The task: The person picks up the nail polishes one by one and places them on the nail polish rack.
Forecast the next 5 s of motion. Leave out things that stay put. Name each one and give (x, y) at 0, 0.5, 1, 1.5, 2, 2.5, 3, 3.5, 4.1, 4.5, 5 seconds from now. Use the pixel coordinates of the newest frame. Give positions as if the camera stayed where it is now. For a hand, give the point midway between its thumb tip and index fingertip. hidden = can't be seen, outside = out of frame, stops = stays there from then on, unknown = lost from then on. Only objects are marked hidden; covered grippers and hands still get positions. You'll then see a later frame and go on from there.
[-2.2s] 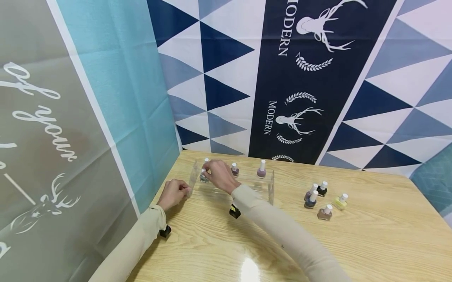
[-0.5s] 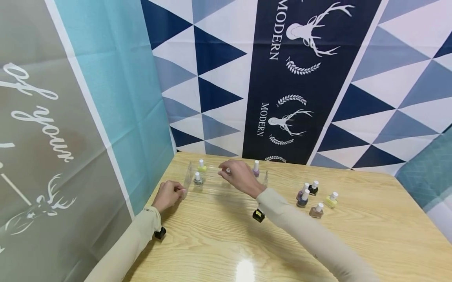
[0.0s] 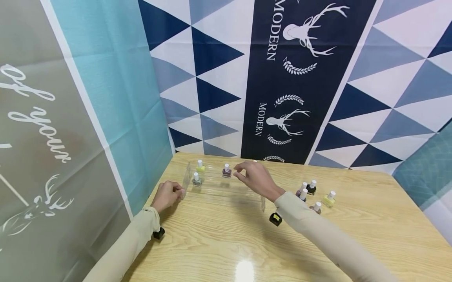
right hand: (242, 172) (263, 176) (295, 179) (320, 183) (339, 191) (339, 193) (337, 193) (339, 193) stops

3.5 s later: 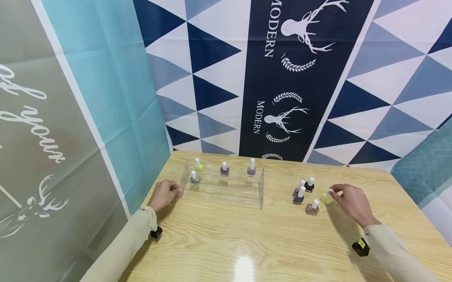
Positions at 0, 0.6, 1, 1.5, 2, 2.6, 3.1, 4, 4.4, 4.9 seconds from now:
yellow nail polish bottle: (328, 197) (329, 194) (329, 193) (327, 191) (324, 190) (322, 190) (319, 189) (308, 191) (304, 191) (298, 189)
right hand: (337, 191) (339, 190) (339, 189) (338, 187) (336, 187) (333, 184) (330, 185) (319, 187) (315, 186) (307, 184)

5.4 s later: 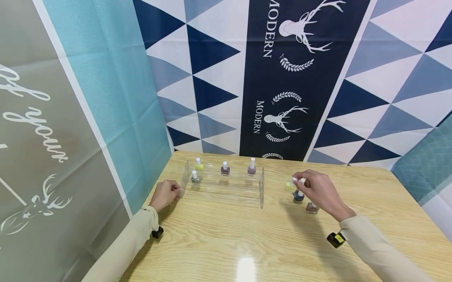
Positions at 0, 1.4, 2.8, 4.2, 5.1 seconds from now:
yellow nail polish bottle: (291, 185) (272, 181) (255, 178) (233, 176) (225, 177)
right hand: (301, 181) (281, 176) (263, 174) (240, 171) (232, 171)

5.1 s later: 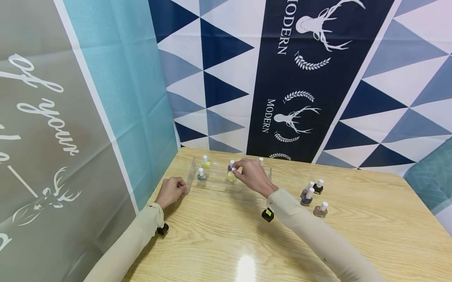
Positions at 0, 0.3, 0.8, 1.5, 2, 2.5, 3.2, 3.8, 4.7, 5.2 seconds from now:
right hand: (240, 170) (239, 172) (238, 174) (238, 176) (241, 173) (256, 176) (299, 183) (329, 193) (334, 203) (334, 204)

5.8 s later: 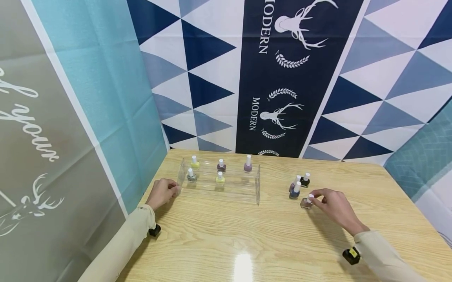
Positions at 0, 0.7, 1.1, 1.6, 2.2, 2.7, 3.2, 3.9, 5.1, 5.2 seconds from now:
brown nail polish bottle: (308, 201) (307, 198) (305, 196) (300, 194) (295, 191) (290, 188) (286, 186) (277, 183) (261, 178) (260, 178)
right hand: (318, 198) (317, 194) (315, 193) (310, 190) (306, 188) (300, 185) (296, 183) (287, 179) (269, 174) (268, 175)

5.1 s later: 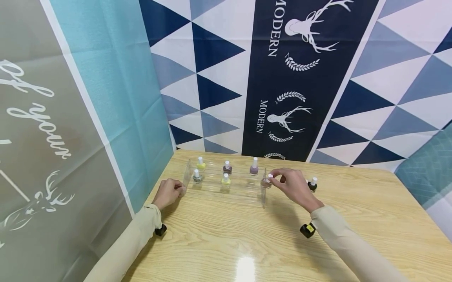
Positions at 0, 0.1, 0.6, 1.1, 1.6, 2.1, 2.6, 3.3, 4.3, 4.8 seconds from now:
brown nail polish bottle: (267, 181) (266, 181) (261, 180) (257, 180) (255, 181) stops
right hand: (276, 178) (275, 178) (270, 177) (266, 177) (263, 178) (262, 179) (261, 180) (264, 179) (303, 181) (313, 189)

